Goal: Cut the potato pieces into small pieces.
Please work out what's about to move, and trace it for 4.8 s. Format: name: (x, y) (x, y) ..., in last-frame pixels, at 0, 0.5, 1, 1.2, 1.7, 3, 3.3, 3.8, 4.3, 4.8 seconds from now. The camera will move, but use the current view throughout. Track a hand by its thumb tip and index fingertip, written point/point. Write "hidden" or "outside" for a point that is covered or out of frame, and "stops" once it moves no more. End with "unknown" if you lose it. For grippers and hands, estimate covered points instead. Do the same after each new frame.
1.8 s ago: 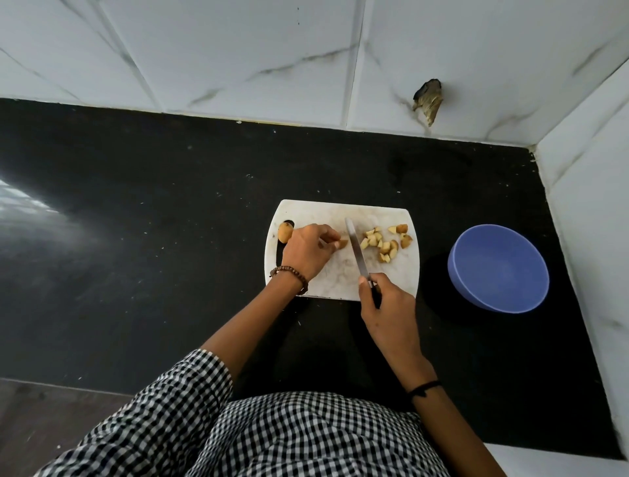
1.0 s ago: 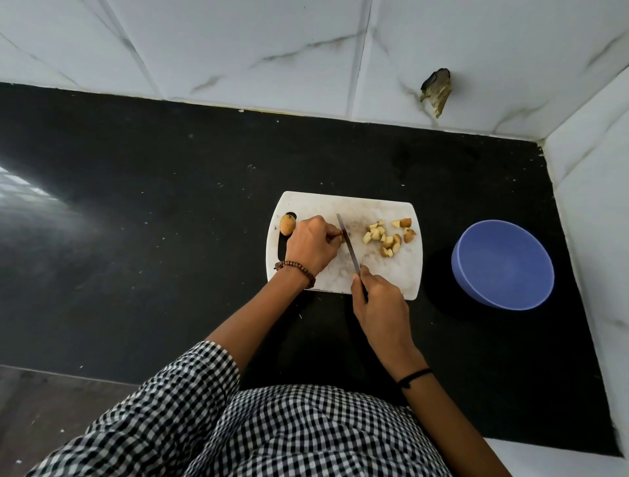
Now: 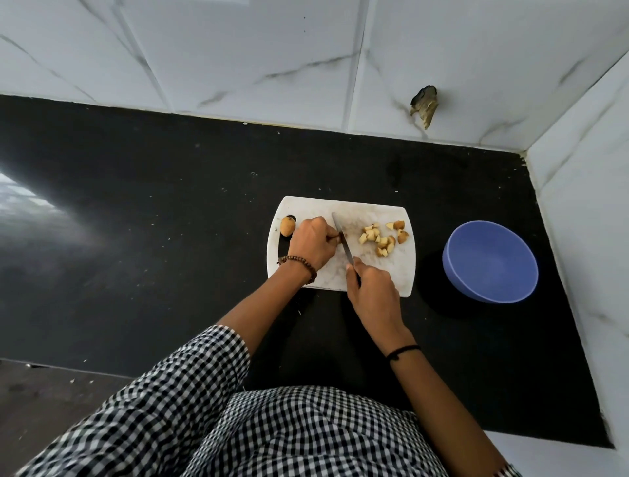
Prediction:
black-handled knife: (349, 256) (359, 273) (365, 269) (346, 268) (384, 265) (354, 252) (360, 255) (361, 253) (353, 251) (354, 248)
small brown potato: (287, 226) (287, 226) (287, 226) (287, 226) (287, 226) (324, 229) (337, 234) stops
left hand: (336, 234)/(336, 234) (336, 236)/(336, 236) (320, 239)/(326, 227) (316, 232)/(318, 219) (328, 238)/(331, 226) (328, 238)/(320, 220) (340, 244)/(337, 223) (343, 246)/(336, 227) (341, 245)/(333, 231) (339, 241)/(336, 227)
right hand: (348, 261)/(351, 264) (361, 284)/(363, 280) (367, 281)/(367, 285) (348, 278)/(350, 285) (384, 282)/(384, 287) (356, 267)/(355, 268) (361, 267)/(359, 273) (362, 267)/(360, 272) (355, 264)/(353, 268) (356, 263)/(353, 266)

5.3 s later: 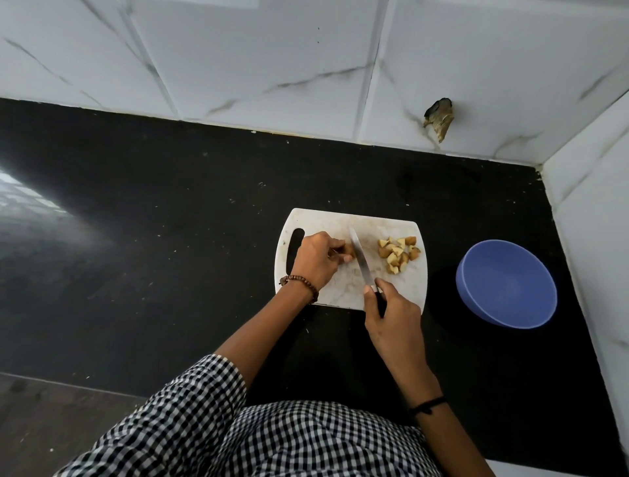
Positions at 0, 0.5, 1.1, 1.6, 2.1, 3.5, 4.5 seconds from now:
black-handled knife: (368, 272) (362, 274) (363, 272) (355, 264) (357, 278) (357, 214) (367, 218)
small brown potato: (349, 251) (347, 250) (348, 248) (350, 250) (350, 251) (333, 250) (314, 227)
cut potato section: hidden hidden hidden hidden hidden (346, 247) (359, 254)
left hand: (347, 255)/(346, 247) (345, 255)/(349, 247) (344, 255)/(345, 246) (338, 248)/(339, 250) (337, 251)/(339, 251) (333, 259)/(331, 241) (324, 237)/(319, 216)
right hand: (368, 286)/(374, 275) (364, 288)/(363, 308) (359, 285)/(365, 300) (351, 274)/(359, 282) (353, 290)/(362, 299) (348, 259)/(361, 241) (343, 248)/(368, 242)

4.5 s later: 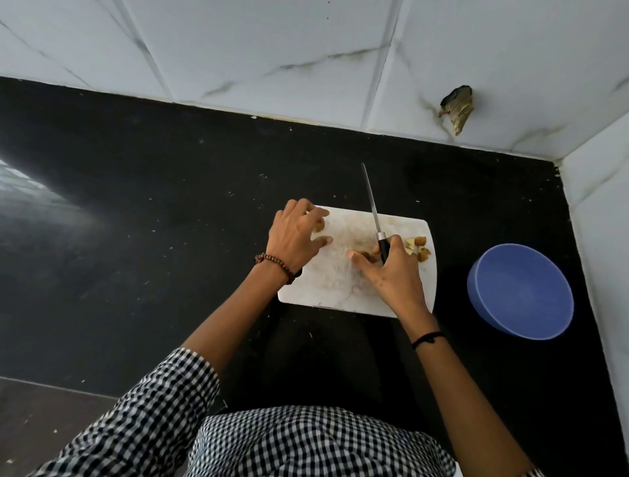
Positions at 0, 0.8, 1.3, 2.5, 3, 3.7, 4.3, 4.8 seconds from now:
black-handled knife: (376, 218) (382, 239) (375, 257) (366, 254) (380, 290) (402, 297) (393, 285) (394, 270)
cut potato section: (367, 257) (358, 256) (360, 247) (359, 246) (358, 247) (361, 247) (354, 247) (346, 254)
left hand: (329, 237)/(324, 213) (356, 263)/(352, 246) (362, 251)/(355, 241) (349, 245)/(353, 241) (353, 245)/(354, 241) (363, 256)/(357, 234) (360, 251)/(357, 242) (351, 259)/(350, 242)
right hand: (349, 250)/(376, 242) (380, 254)/(380, 266) (373, 274)/(376, 282) (362, 266)/(371, 270) (378, 305)/(386, 314) (402, 308)/(409, 330) (391, 297)/(395, 314) (389, 284)/(394, 301)

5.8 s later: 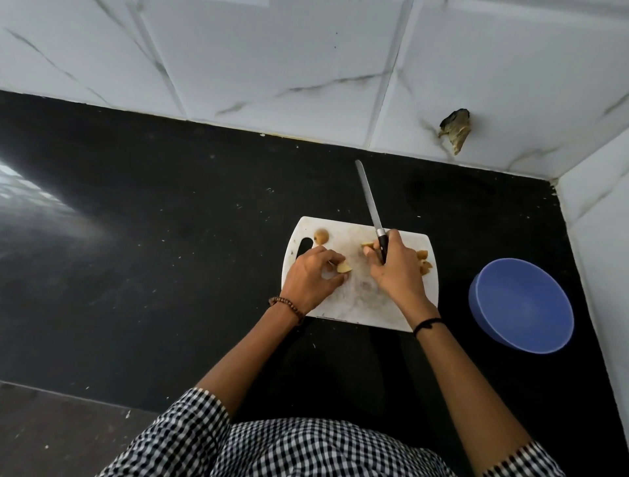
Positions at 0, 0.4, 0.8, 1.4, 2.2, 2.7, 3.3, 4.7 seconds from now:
black-handled knife: (375, 215) (354, 203) (370, 224) (394, 239) (377, 280) (375, 284) (374, 285) (410, 322)
cut potato section: (344, 267) (343, 267) (351, 264) (361, 271) (365, 270) stops
potato wedge with skin: (368, 245) (333, 237) stops
left hand: (347, 274)/(343, 258) (344, 275)/(342, 259) (349, 268)/(347, 261) (356, 280)/(357, 262) (364, 272)/(361, 266) (363, 272)/(360, 266) (361, 272)/(358, 268) (360, 271)/(370, 263)
right hand: (365, 248)/(378, 242) (337, 233)/(355, 231) (361, 257)/(366, 255) (380, 267)/(389, 269) (377, 293)/(379, 307) (374, 297)/(376, 313) (372, 293)/(374, 315) (414, 329)/(412, 362)

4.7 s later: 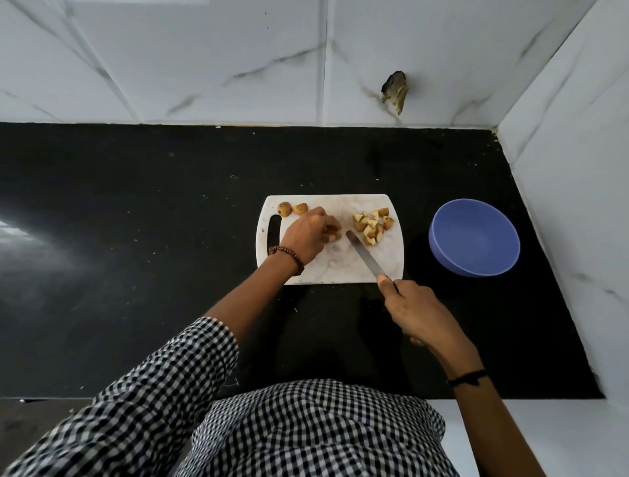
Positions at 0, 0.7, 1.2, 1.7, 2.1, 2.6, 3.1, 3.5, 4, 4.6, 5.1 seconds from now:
black-handled knife: (376, 269) (364, 217) (339, 190) (347, 193) (335, 194) (345, 220) (341, 238) (339, 235) (340, 239) (362, 275) (352, 225)
left hand: (328, 236)/(337, 227) (329, 239)/(325, 224) stops
right hand: (380, 273)/(384, 304) (350, 244)/(361, 246) (340, 225)/(343, 215) (340, 225)/(347, 218) (338, 228)/(340, 217) (343, 236)/(344, 250) (343, 247)/(347, 263) (341, 244)/(345, 262) (338, 245)/(346, 258) (366, 283)/(370, 304) (340, 261)/(354, 254)

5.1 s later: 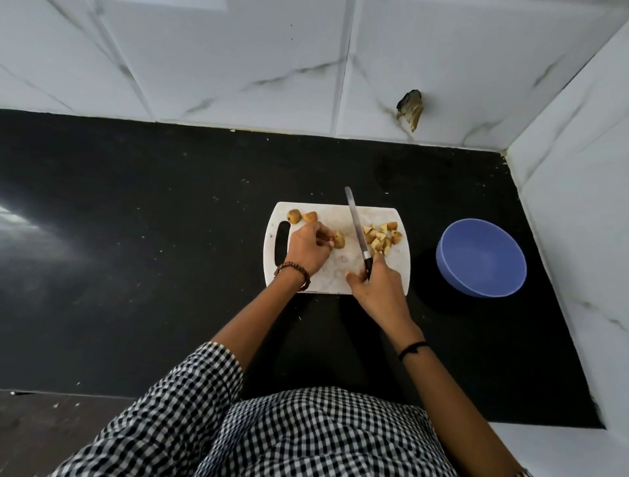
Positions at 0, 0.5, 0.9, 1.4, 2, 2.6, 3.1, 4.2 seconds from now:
black-handled knife: (362, 237) (338, 206) (352, 207) (348, 203) (326, 195) (351, 222) (347, 245) (345, 255)
cut potato section: (338, 240) (337, 235) (352, 236) hidden hidden hidden hidden hidden
potato wedge with skin: (311, 217) (311, 217) (311, 217) (311, 216) (316, 218) (333, 247) stops
left hand: (327, 243)/(331, 236) (323, 235)/(328, 231) (344, 237)/(351, 231) (314, 226)/(312, 213) (308, 220)/(309, 215) (332, 252)/(328, 237) (328, 243)/(326, 241) (331, 242)/(328, 242)
right hand: (347, 271)/(361, 266) (333, 238)/(343, 227) (352, 241)/(360, 233) (344, 234)/(353, 227) (321, 222)/(328, 214) (345, 252)/(354, 239) (350, 260)/(351, 270) (348, 268)/(349, 283)

